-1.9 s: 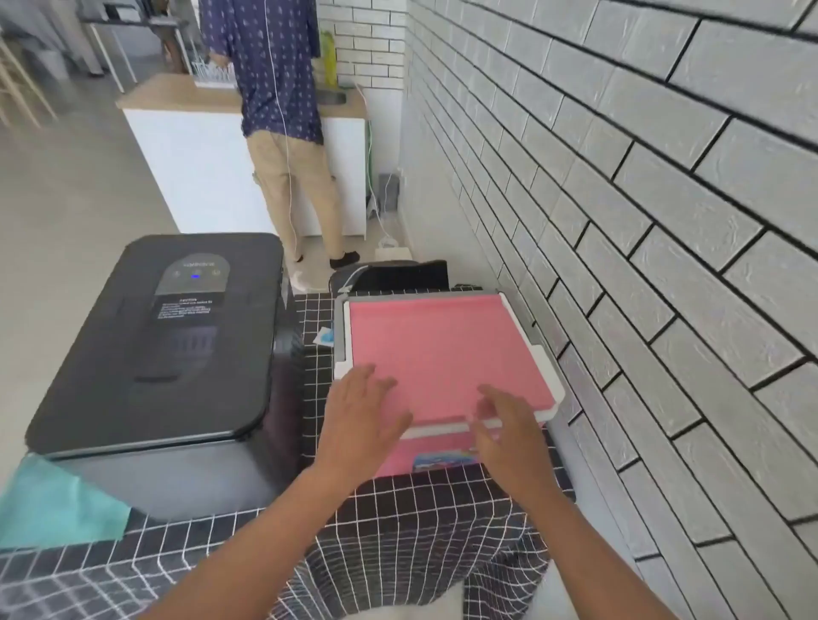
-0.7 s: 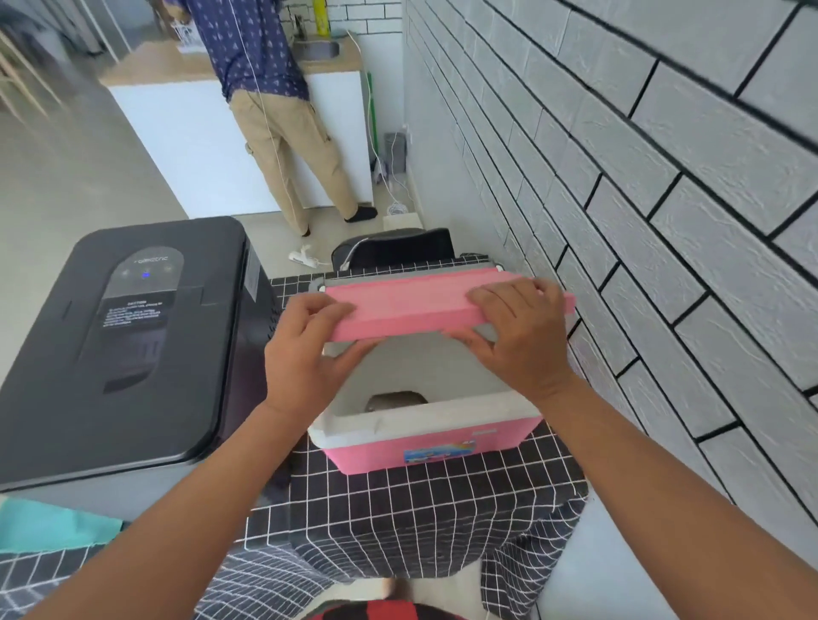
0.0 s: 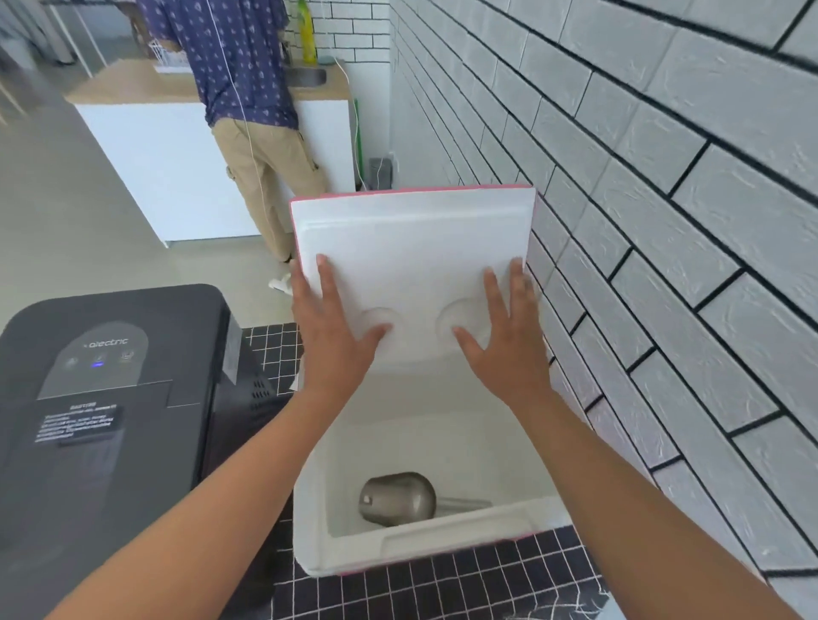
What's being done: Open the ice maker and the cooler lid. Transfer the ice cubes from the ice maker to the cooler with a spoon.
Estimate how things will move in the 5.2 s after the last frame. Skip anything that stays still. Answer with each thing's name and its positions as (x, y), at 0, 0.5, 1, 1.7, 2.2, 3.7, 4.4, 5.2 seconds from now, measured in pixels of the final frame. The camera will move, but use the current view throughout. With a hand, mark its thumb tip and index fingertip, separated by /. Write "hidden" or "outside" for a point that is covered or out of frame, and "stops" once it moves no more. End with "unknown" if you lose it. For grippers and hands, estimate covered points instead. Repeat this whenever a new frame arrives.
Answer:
pink and white cooler lid: (414, 275) (410, 301) stops
black ice maker lid: (77, 492) (77, 492) (77, 492) (92, 495) outside (51, 327) stops
metal ice scoop: (401, 499) (401, 499) (401, 499) (401, 499) (401, 499) (401, 499) (402, 500) (385, 435)
left hand: (389, 318)/(318, 256) (353, 312)/(336, 290) (347, 343)/(330, 308) outside outside (330, 426)/(323, 389) (325, 444)/(311, 402) (315, 432)/(310, 401)
right hand: (461, 327)/(494, 270) (433, 344)/(446, 312) (409, 394)/(413, 343) outside/(71, 573) outside (404, 429)/(402, 400) (445, 523)/(454, 503) (424, 451)/(440, 453)

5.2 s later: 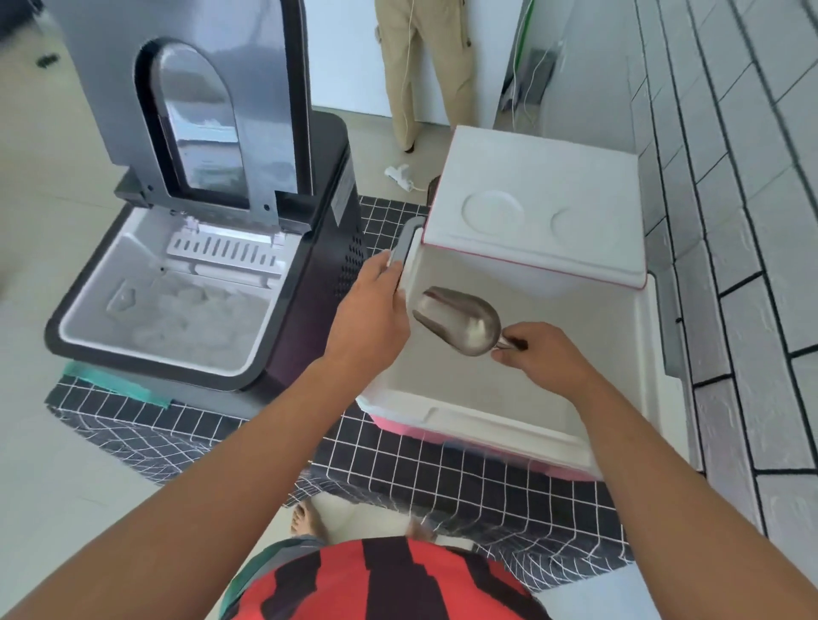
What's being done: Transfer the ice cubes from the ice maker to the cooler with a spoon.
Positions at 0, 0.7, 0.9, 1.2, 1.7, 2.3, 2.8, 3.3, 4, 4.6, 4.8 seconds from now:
metal ice scoop: (463, 321) (191, 250) (170, 263) (167, 288) (201, 306) (186, 313) (178, 306) (181, 285) (271, 270) (511, 349) (525, 365)
scoopful of ice cubes: hidden hidden hidden hidden hidden (191, 313) (185, 305) (191, 284) (279, 264) (504, 347) hidden
left hand: (398, 290)/(401, 261) (112, 274)/(97, 240) (115, 274)/(109, 228) (112, 272)/(106, 226) (111, 275)/(106, 230) (110, 273)/(111, 229) (98, 268)/(111, 230) (94, 269)/(111, 236) (169, 236)/(184, 198) (403, 312)/(409, 251) (393, 316)/(401, 258)
right hand: (494, 353)/(511, 360) (275, 270)/(280, 281) (268, 262)/(264, 275) (253, 259)/(251, 268) (264, 291)/(270, 294) (232, 310)/(240, 304) (222, 313)/(239, 305) (235, 301)/(246, 293) (342, 302)/(340, 314) (558, 359)/(557, 356) (573, 361)/(570, 363)

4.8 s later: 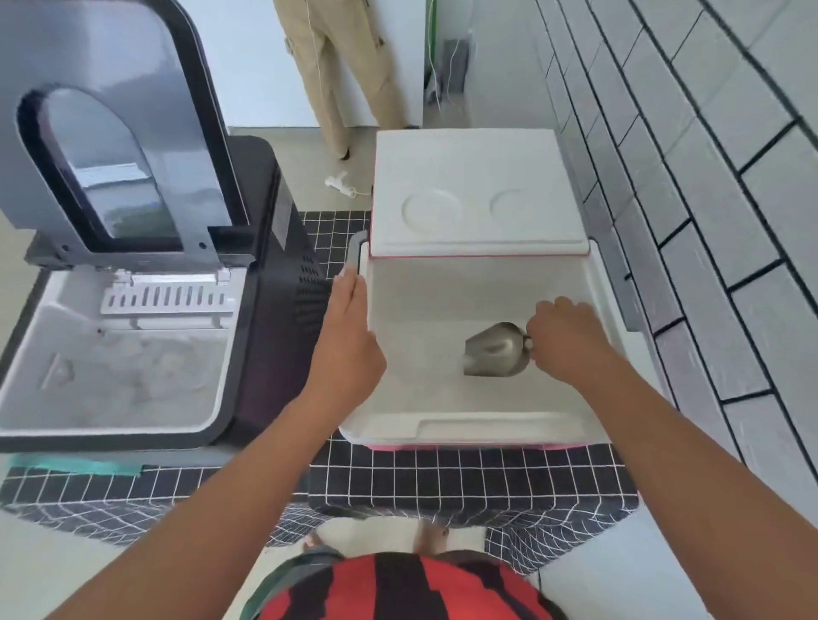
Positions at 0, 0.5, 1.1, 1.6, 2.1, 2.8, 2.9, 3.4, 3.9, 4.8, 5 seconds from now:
metal ice scoop: (498, 350) (422, 292) (153, 348) (172, 370) (161, 375) (142, 365) (141, 361) (152, 343) (193, 331) (516, 342) (516, 312)
scoopful of ice cubes: hidden hidden hidden (150, 374) (144, 374) (127, 366) (125, 362) (143, 343) (183, 331) (510, 344) hidden
left hand: (359, 330)/(355, 271) (308, 289)/(306, 243) (24, 370)/(29, 305) (30, 373)/(22, 302) (37, 370)/(18, 299) (36, 362)/(19, 301) (36, 359)/(19, 300) (36, 357)/(27, 301) (55, 346)/(58, 295) (355, 330)/(359, 281) (368, 310)/(365, 270)
right hand: (542, 336)/(539, 338) (469, 315)/(481, 320) (189, 320)/(194, 318) (200, 357)/(204, 356) (205, 376)/(197, 362) (192, 381)/(191, 364) (183, 371)/(192, 356) (189, 357)/(202, 337) (240, 346)/(244, 330) (574, 335)/(558, 338) (574, 312)/(563, 309)

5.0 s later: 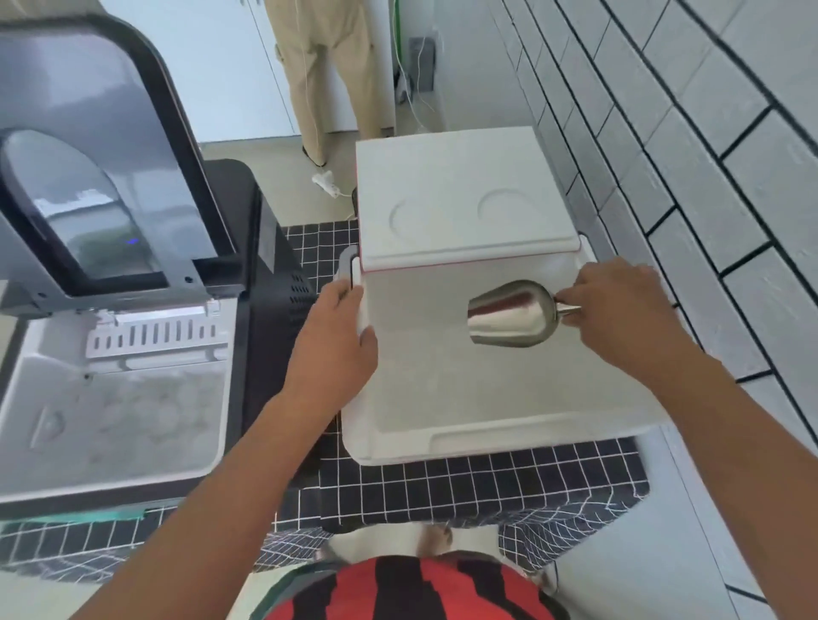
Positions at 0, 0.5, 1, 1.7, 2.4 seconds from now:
metal ice scoop: (514, 314) (238, 312) (128, 419) (159, 426) (143, 421)
left hand: (366, 327)/(359, 286) (63, 359)/(82, 332) (27, 405)/outside (25, 401)/(12, 348) (26, 405)/(8, 349)
right hand: (572, 310)/(560, 307) (298, 300)/(305, 296) (144, 371)/(132, 386) (191, 404)/(200, 405) (164, 413)/(183, 403)

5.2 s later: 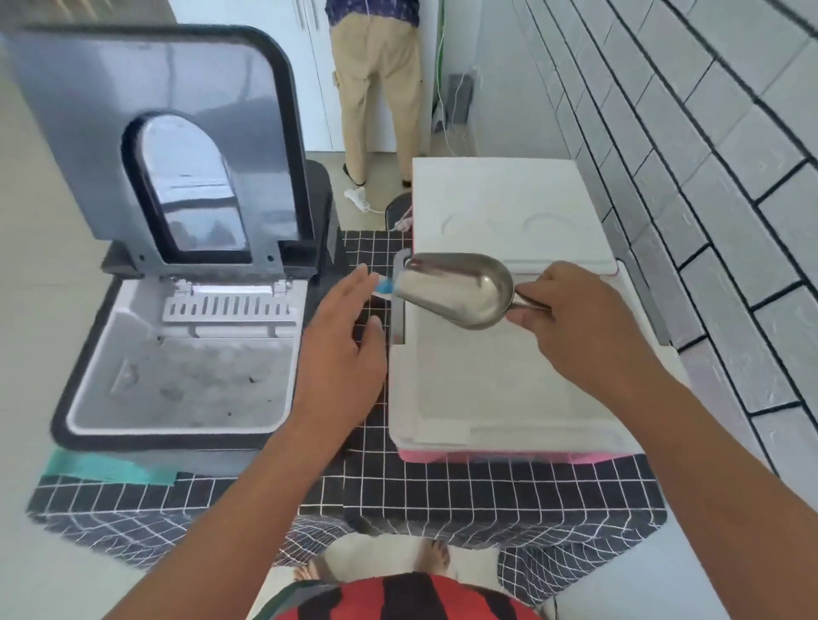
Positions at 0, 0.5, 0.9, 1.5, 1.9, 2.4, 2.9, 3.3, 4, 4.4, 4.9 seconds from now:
metal ice scoop: (460, 290) (226, 336) (244, 384) (231, 389) (218, 387) (211, 386) (215, 370) (226, 359) (245, 344) (309, 325) (521, 345)
scoopful of ice cubes: hidden hidden hidden (210, 385) (206, 387) (201, 386) (202, 369) (210, 357) (234, 341) (298, 323) (514, 343)
left hand: (367, 317)/(373, 271) (132, 348)/(124, 312) (122, 352)/(109, 308) (125, 350)/(119, 305) (124, 349)/(116, 305) (122, 350)/(117, 306) (111, 350)/(118, 306) (113, 350)/(119, 307) (116, 349)/(119, 308) (196, 324)/(191, 276) (426, 324)/(402, 273)
right hand: (510, 310)/(534, 326) (292, 323)/(283, 331) (267, 364)/(276, 361) (269, 369)/(268, 369) (247, 376)/(249, 368) (240, 377)/(243, 369) (257, 373)/(261, 361) (275, 369)/(277, 354) (289, 359)/(294, 347) (358, 347)/(361, 333) (566, 358)/(565, 352)

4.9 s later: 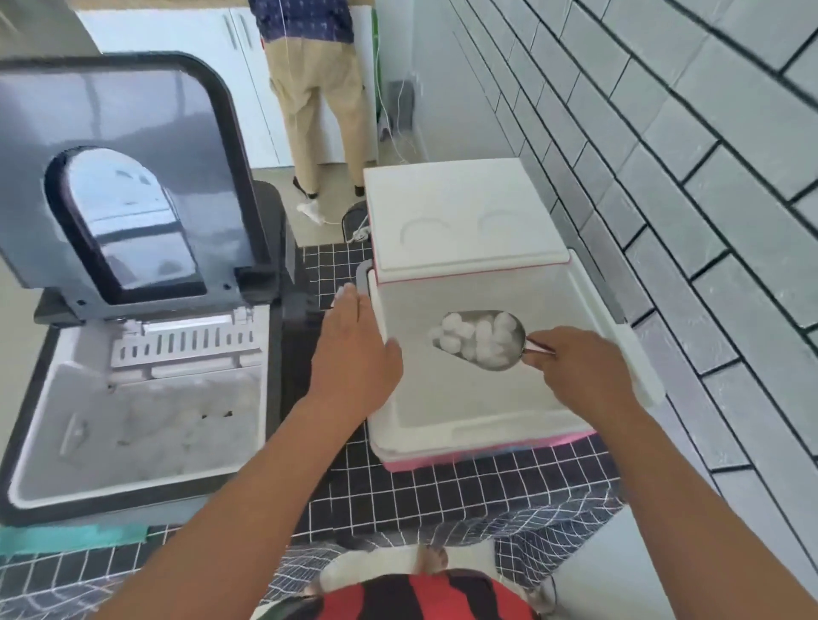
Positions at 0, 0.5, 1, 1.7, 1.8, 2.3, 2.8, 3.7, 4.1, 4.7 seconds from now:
metal ice scoop: (483, 340) (509, 315) (267, 334) (179, 432) (184, 433) (172, 422) (163, 435) (176, 399) (212, 371) (468, 344)
scoopful of ice cubes: hidden hidden hidden hidden (155, 446) (161, 419) (155, 435) (166, 399) (200, 370) (461, 340)
left hand: (388, 333)/(357, 285) (387, 334)/(368, 294) (126, 368)/(102, 323) (53, 419)/(38, 350) (55, 421)/(40, 350) (59, 420)/(44, 350) (49, 411)/(41, 351) (48, 414)/(44, 354) (42, 384)/(51, 332) (387, 344)/(373, 300)
right hand: (526, 346)/(525, 340) (557, 310)/(558, 319) (325, 326)/(332, 339) (212, 389)/(198, 406) (227, 392)/(223, 405) (219, 412)/(219, 418) (205, 416)/(200, 410) (225, 403)/(229, 385) (262, 384)/(268, 361) (507, 357)/(520, 362)

